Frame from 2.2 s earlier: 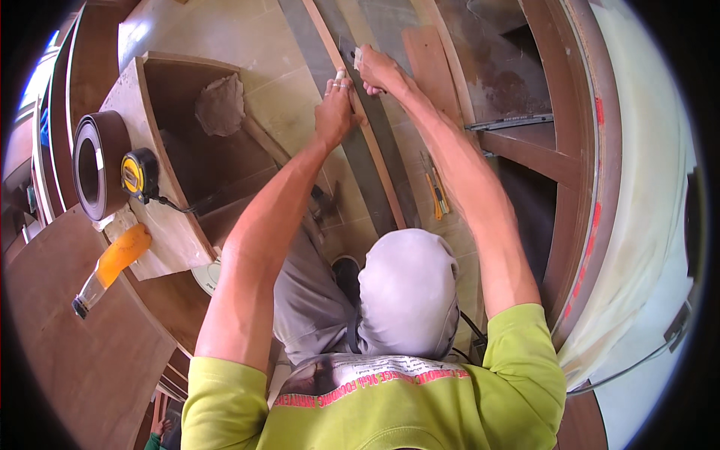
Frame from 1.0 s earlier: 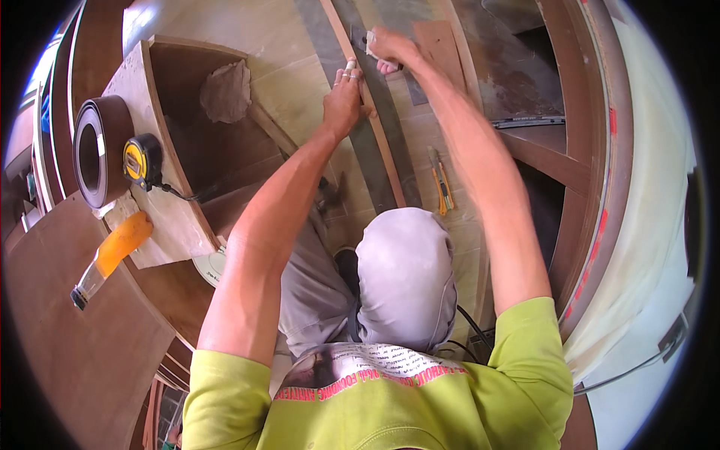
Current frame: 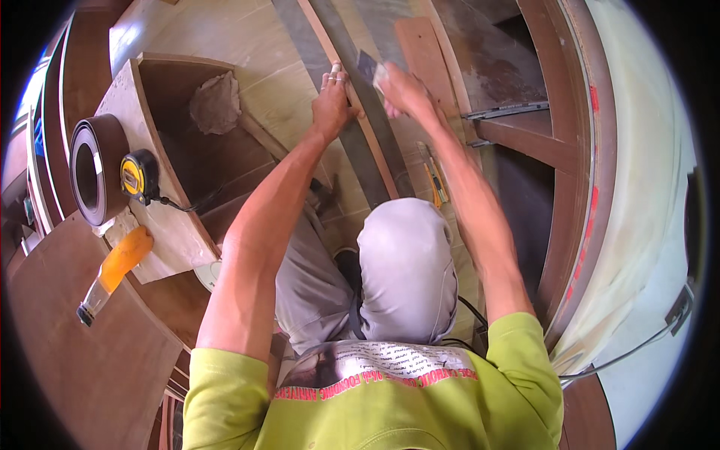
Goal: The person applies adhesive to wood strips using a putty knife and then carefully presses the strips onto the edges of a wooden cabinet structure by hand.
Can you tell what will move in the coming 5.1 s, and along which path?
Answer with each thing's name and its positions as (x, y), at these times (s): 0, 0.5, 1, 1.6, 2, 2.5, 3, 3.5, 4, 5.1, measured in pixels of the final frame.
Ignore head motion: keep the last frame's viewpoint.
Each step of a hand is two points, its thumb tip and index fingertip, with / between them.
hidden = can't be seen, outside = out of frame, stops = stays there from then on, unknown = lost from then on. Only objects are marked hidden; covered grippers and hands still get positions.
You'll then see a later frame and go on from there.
putty knife with taped handle: (377, 74) (342, 36) (392, 147) (344, 37) (362, 82) (411, 97) (424, 62) stops
long thin wooden strip: (357, 103) (353, 103) (358, 114) (352, 100) (351, 108) (353, 105) (354, 104) (351, 103) (354, 102) (340, 115)
long dark gray laminate strip: (370, 128) (370, 128) (370, 128) (370, 128) (370, 128) (370, 128) (370, 128) (370, 128) (371, 122) (369, 145)
left hand: (352, 116)/(340, 80) (357, 115)/(344, 79) (356, 115)/(345, 80) (357, 116)/(343, 78) (352, 113)/(341, 78) (354, 112)/(344, 78) (355, 114)/(344, 79) (354, 115)/(343, 79) (356, 112)/(347, 79) (335, 94)/(320, 52)
right hand: (378, 88)/(379, 96) (348, 46)/(351, 55) (400, 151)/(401, 144) (350, 41)/(348, 49) (369, 90)/(367, 91) (415, 104)/(417, 107) (374, 77)/(381, 60) (357, 66)/(361, 63) (367, 66)/(366, 66) (402, 281)/(416, 275)

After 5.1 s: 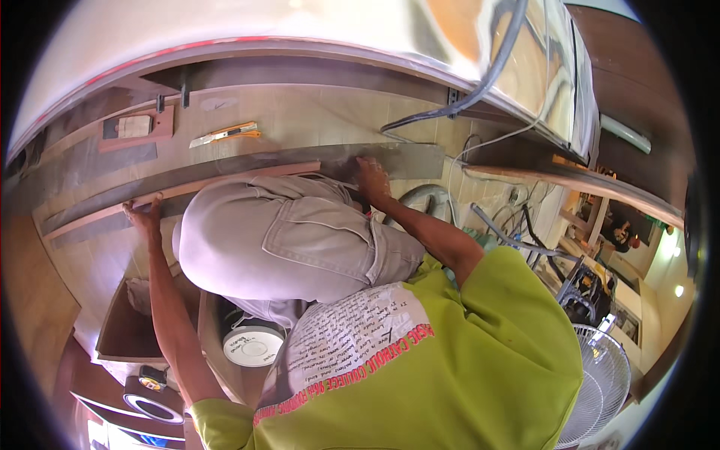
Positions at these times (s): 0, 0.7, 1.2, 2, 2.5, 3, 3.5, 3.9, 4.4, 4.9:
long thin wooden strip: (180, 190) (183, 182) (174, 188) (158, 203) (189, 196) (190, 197) (180, 205) (182, 204) (198, 189) (203, 182)
long dark gray laminate strip: (202, 175) (198, 175) (198, 175) (198, 175) (219, 163) (219, 157) (213, 165) stops
left hand: (158, 194)/(126, 201) (162, 188)/(132, 191) (163, 190)/(131, 199) (144, 216)/(139, 232) (161, 197)/(142, 218) (160, 200)/(141, 218) (156, 208)/(143, 220) (147, 213)/(132, 222) (176, 187)/(161, 195) (199, 178)/(194, 185)
right hand: (358, 175)/(359, 158) (360, 176)/(363, 155) (365, 177)/(366, 159) (278, 186)/(264, 179) (285, 175)/(274, 164) (294, 147)/(289, 130) (281, 147)/(284, 141) (251, 144)/(251, 136) (288, 181)/(270, 166) (324, 169)/(309, 156)

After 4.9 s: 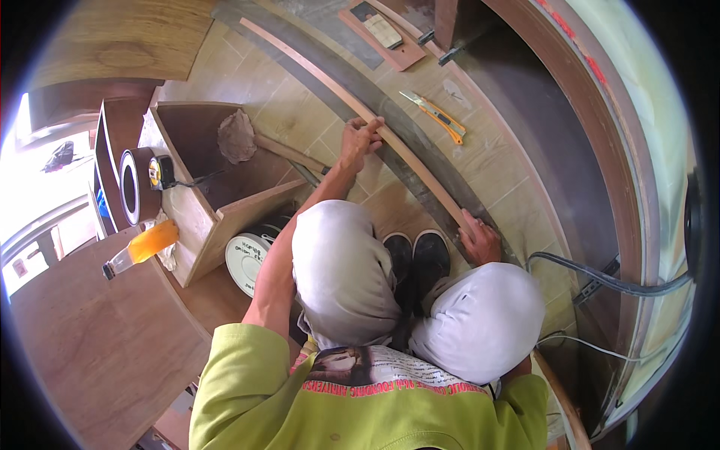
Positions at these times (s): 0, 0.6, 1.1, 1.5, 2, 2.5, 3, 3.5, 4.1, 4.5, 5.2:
long thin wooden strip: (380, 128) (420, 179) (410, 174) (416, 179) (422, 182) (412, 177) (404, 156) (403, 149) (405, 151) (406, 151) (422, 168)
long dark gray laminate strip: (382, 119) (382, 119) (399, 148) (406, 151) (412, 156) (403, 154) (415, 147) stops
left hand: (382, 122)/(370, 121) (368, 125)/(363, 125) (371, 127)/(366, 127) (366, 125)/(361, 126) (380, 133)/(374, 136) (374, 139)/(369, 145) (404, 146)/(394, 149) (404, 140)/(394, 142) (404, 141)/(393, 143) (404, 140)/(394, 143) (400, 139)/(398, 149)
right hand: (462, 232)/(466, 210) (473, 256)/(483, 242) (514, 309)/(516, 305) (514, 305)/(514, 303) (517, 305)/(514, 300) (512, 296)/(515, 290) unknown

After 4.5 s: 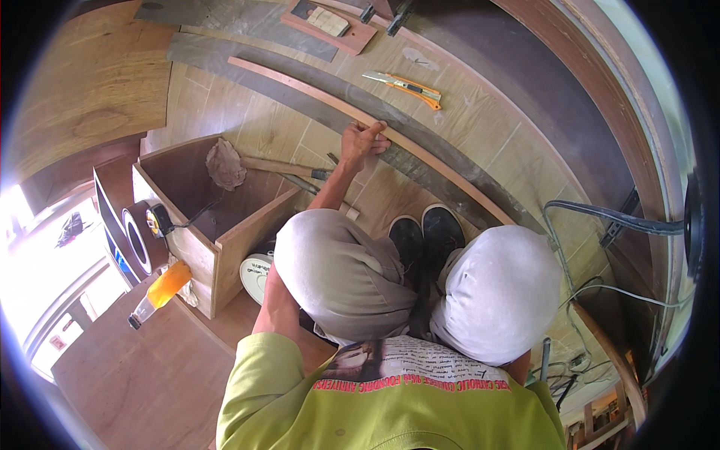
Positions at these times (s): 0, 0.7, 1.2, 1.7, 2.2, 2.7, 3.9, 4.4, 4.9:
long thin wooden strip: (389, 133) (411, 145) (420, 155) (416, 153) (396, 137) (411, 136) (360, 114) (356, 106) (353, 112)
left hand: (384, 122)/(376, 128) (380, 122)/(382, 133) (374, 119)/(363, 123) (371, 121)/(364, 125) (372, 123)/(345, 115) (385, 121)/(351, 101) (362, 120)/(343, 103) (366, 119)/(333, 95) (361, 124)/(331, 102)

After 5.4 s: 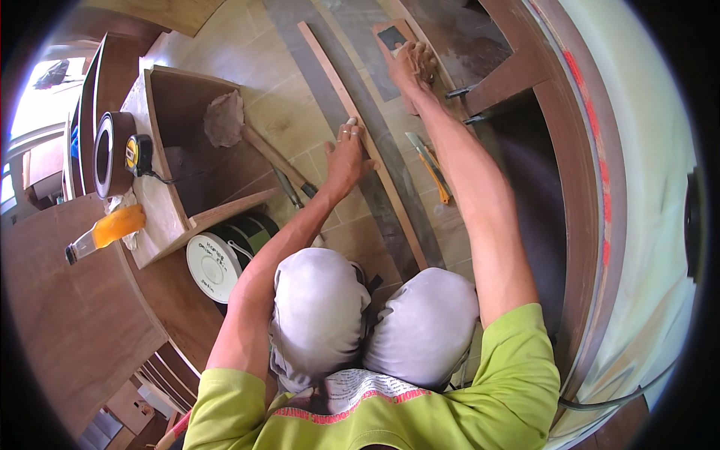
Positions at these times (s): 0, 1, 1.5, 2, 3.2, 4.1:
putty knife with taped handle: (399, 49) (379, 108) (377, 117) (412, 200) (394, 156) (386, 109)
long thin wooden strip: (369, 144) (374, 144) (374, 149) (374, 159) (378, 160) (380, 155)
right hand: (396, 52)/(406, 45) (378, 111)/(384, 107) (371, 115)/(376, 121) (417, 213)/(418, 206) (403, 170)/(401, 166) (371, 99)/(374, 110)

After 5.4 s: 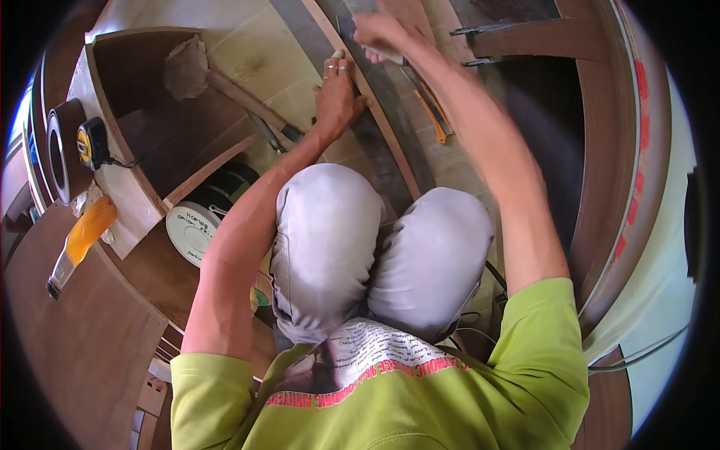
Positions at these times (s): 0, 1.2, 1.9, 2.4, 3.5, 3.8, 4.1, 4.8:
putty knife with taped handle: (377, 47) (364, 53) (374, 48) (369, 47) (469, 115) (469, 115) (469, 115) hidden
long thin wooden strip: (364, 90) (362, 91) (362, 85) (367, 85) (372, 96) (367, 85) (366, 90) (379, 42)
long dark gray laminate strip: (364, 73) (364, 73) (364, 73) (364, 73) (364, 73) (367, 63) (366, 68) (371, 13)
left hand: (371, 100)/(356, 63) (367, 99)/(351, 64) (368, 99)/(353, 63) (369, 99)/(354, 63) (367, 94)/(348, 54) (368, 95)/(351, 57) (366, 97)/(349, 59) (385, 77)/(375, 38)
right hand: (364, 36)/(369, 47) (366, 53)/(371, 59) (381, 50)/(383, 56) (373, 59)/(374, 62) (386, 60)/(388, 43) (372, 44)/(377, 36) (373, 46)/(373, 46) (416, 39)/(412, 30)

